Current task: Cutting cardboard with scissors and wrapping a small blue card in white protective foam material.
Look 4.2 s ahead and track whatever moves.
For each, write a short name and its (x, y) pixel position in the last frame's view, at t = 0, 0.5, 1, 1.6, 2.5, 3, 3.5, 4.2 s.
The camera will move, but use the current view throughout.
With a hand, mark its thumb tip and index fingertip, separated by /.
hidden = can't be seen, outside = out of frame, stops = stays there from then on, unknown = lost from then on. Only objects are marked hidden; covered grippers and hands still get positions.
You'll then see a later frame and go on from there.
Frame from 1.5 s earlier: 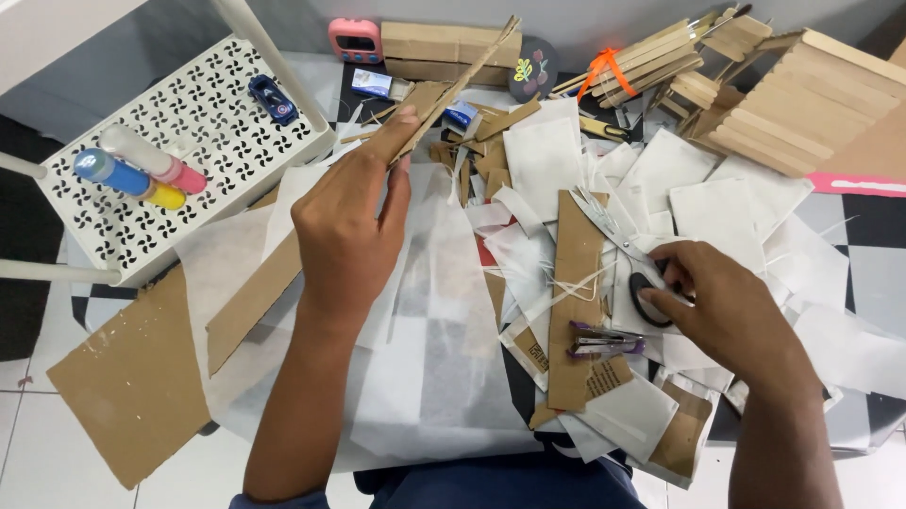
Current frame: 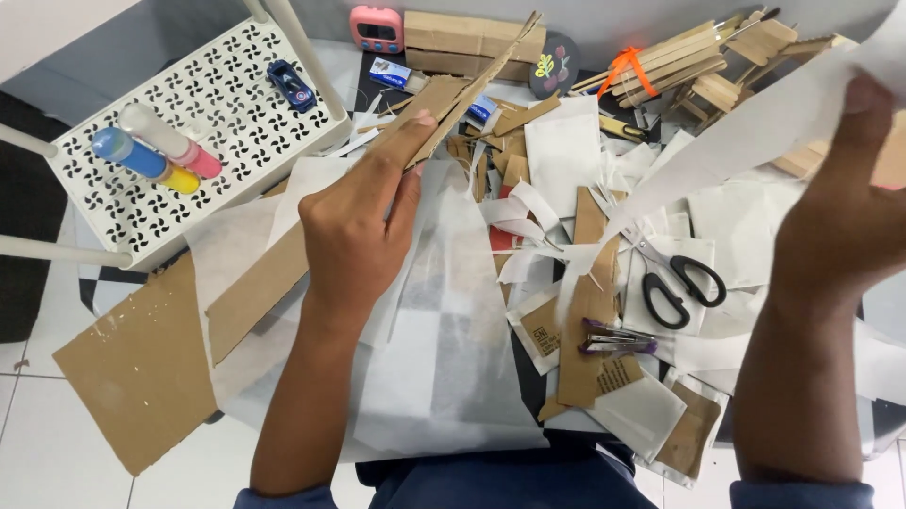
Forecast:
L-shaped brown cardboard: (389, 163) (393, 160) (389, 159) (382, 154) (391, 167) (417, 213) (426, 176) (426, 176)
small blue card with brown back: (512, 45) (518, 47) (516, 39) (482, 36) (483, 43) (600, 269) (571, 389) (533, 467)
large white foam sheet: (396, 332) (396, 332) (396, 332) (400, 332) hidden hidden hidden (883, 476)
long white foam strip: hidden hidden (711, 237) (756, 249) stops
left hand: (407, 155)/(426, 126) (414, 154)/(427, 124) (397, 157)/(423, 122) (363, 165)/(399, 128) (367, 173)/(409, 143) (554, 263)/(570, 250) (549, 386)/(554, 362) (508, 481)/(523, 455)

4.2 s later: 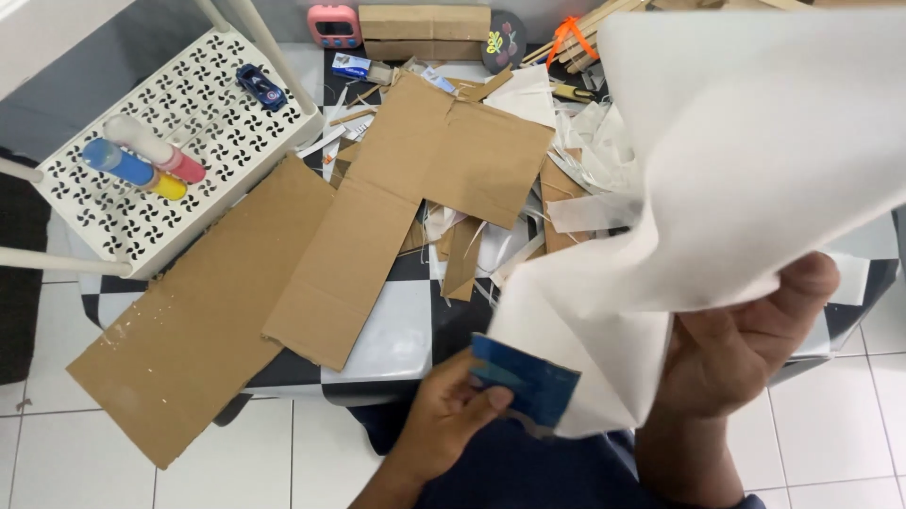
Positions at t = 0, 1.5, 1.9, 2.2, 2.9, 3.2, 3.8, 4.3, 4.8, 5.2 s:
small blue card with brown back: (525, 382) hidden (415, 278) (411, 277) (284, 255) (456, 236) (519, 226) (564, 217) (547, 230) (538, 243)
large white foam sheet: (694, 212) (390, 263) (361, 246) (341, 249) (280, 155) (285, 196) (281, 205) (308, 210) (279, 224) (278, 242)
left hand: (504, 394)/(516, 375) (191, 464)/(208, 417) (402, 286)/(395, 293) (393, 290)/(392, 277) (303, 261)/(283, 244) (443, 237)/(447, 227) (504, 233)/(505, 217) (514, 286)/(550, 250) (443, 258)/(427, 235) (447, 319)/(453, 313)
right hand: (680, 292)/(819, 238) (590, 296)/(589, 284) (621, 252)/(624, 225) (609, 274)/(597, 253) (545, 227)/(560, 176) (547, 219)/(560, 175) (513, 244)/(518, 223) (570, 222)/(567, 192) (548, 234)/(554, 188) (541, 242)/(560, 185)

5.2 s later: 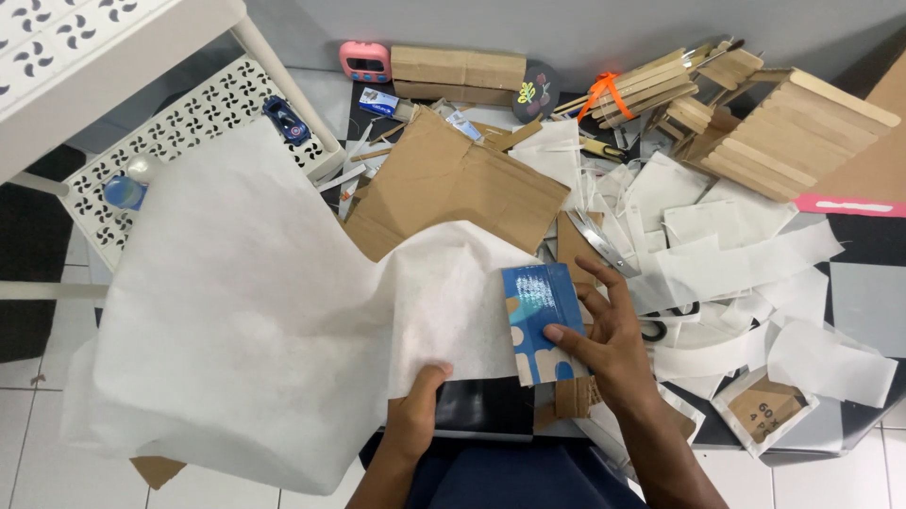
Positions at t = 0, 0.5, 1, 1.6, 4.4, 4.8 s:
small blue card with brown back: (545, 324) (530, 367) (536, 351) (604, 269) (574, 345) (560, 336)
large white foam sheet: (283, 304) (294, 345) (298, 341) (297, 325) (328, 264) (331, 271)
left hand: (446, 377)/(452, 371) (511, 378)/(486, 335) (513, 375)/(482, 328) (490, 319)/(476, 277) (230, 464)/(182, 412) (465, 372)/(453, 336)
right hand: (548, 327)/(575, 264) (530, 365)/(579, 290) (549, 334)/(570, 281) (642, 279)/(667, 275) (597, 311)/(599, 275) (586, 308)/(601, 268)

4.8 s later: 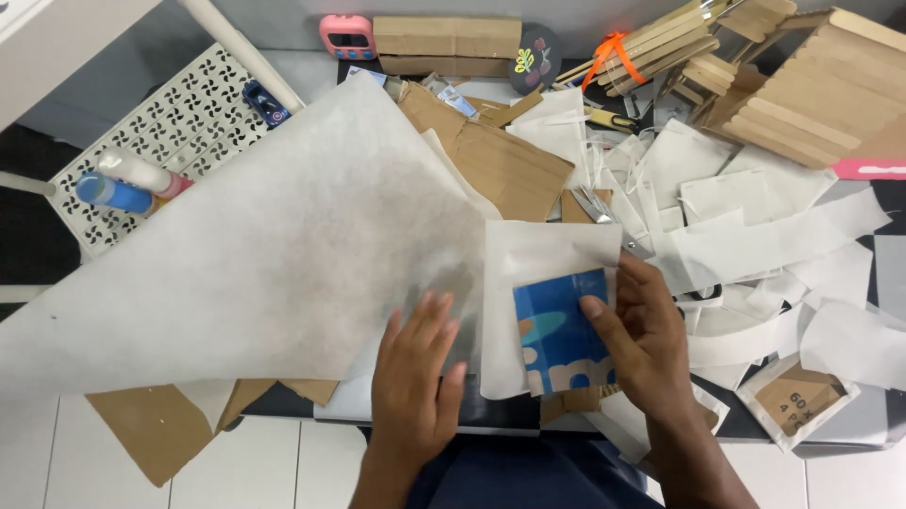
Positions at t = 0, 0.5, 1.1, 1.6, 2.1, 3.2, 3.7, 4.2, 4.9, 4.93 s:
small blue card with brown back: (565, 332) (634, 319) (626, 313) (598, 263) (590, 247) (572, 237) stops
large white foam sheet: (311, 269) (336, 265) (315, 267) (305, 258) stops
left hand: (461, 373)/(446, 335) (443, 319)/(426, 265) (616, 287)/(626, 218) (577, 215)/(577, 206) (562, 213)/(581, 164) (543, 211)/(550, 153) (543, 222)/(552, 179) (549, 217)/(557, 166) (543, 219)/(549, 177) (543, 219)/(548, 178)
right hand: (593, 302)/(611, 256) (663, 291)/(678, 266) (643, 281)/(650, 267) (625, 257)/(649, 206) (601, 256)/(650, 177) (611, 273)/(625, 221) (614, 274)/(625, 225) (620, 272)/(630, 235) stops

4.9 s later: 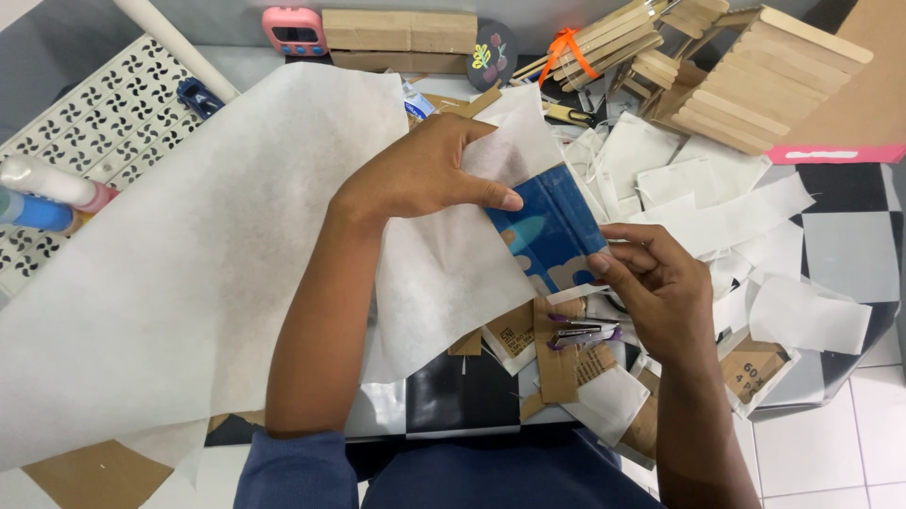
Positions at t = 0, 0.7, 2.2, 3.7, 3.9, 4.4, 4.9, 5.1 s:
left hand: (516, 210)/(518, 168) (517, 209)/(520, 164) (504, 208)/(510, 163) (518, 207)/(519, 165) (520, 204)/(519, 163) (517, 206)/(518, 161) (500, 199)/(510, 158) (503, 201)/(519, 157)
right hand: (598, 261)/(602, 226) (596, 259)/(600, 227) (588, 263)/(596, 230) (605, 259)/(604, 230) (602, 260)/(607, 229) (597, 258)/(609, 226) (592, 253)/(608, 223) (577, 256)/(592, 231)

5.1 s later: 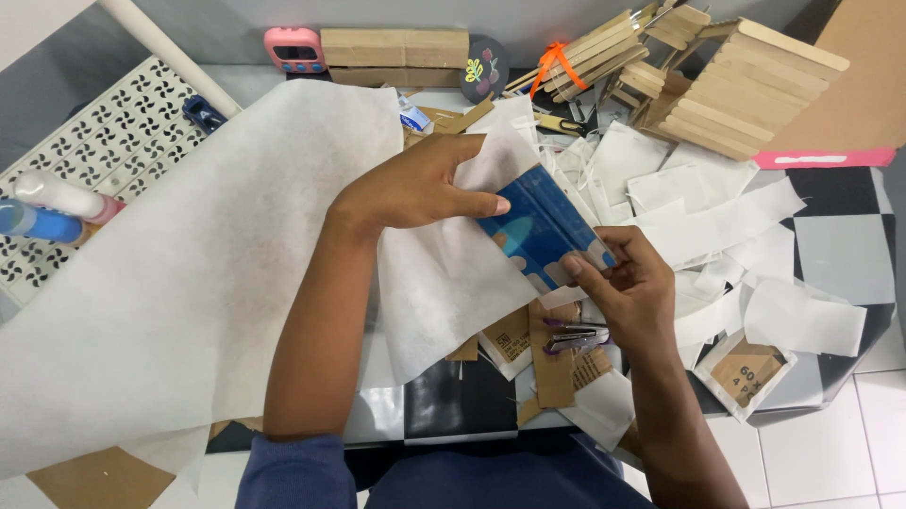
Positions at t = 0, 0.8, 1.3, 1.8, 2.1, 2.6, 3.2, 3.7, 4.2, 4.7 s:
small blue card with brown back: (545, 229) (554, 229) (563, 227) (570, 225) (554, 214) hidden hidden hidden hidden hidden
large white foam sheet: (255, 280) (265, 274) (260, 280) (260, 283) (260, 292) (224, 332) (225, 327) (225, 316) (245, 308) (244, 307)
left hand: (493, 208)/(509, 166) (498, 216)/(490, 184) (521, 223)/(524, 177) (535, 226)/(541, 158) (449, 154)/(420, 135) (455, 308)/(455, 295) (424, 291)/(442, 301) (459, 304)/(458, 286) (452, 297)/(443, 267) (469, 308)/(460, 281)
right hand: (566, 260)/(581, 236) (575, 260)/(591, 237) (573, 264)/(597, 237) (596, 264)/(624, 247) (582, 253)/(599, 251) (485, 333)/(463, 345) (462, 342)/(458, 350) (481, 334)/(475, 331) (570, 360)/(570, 323) (550, 341)/(553, 333)

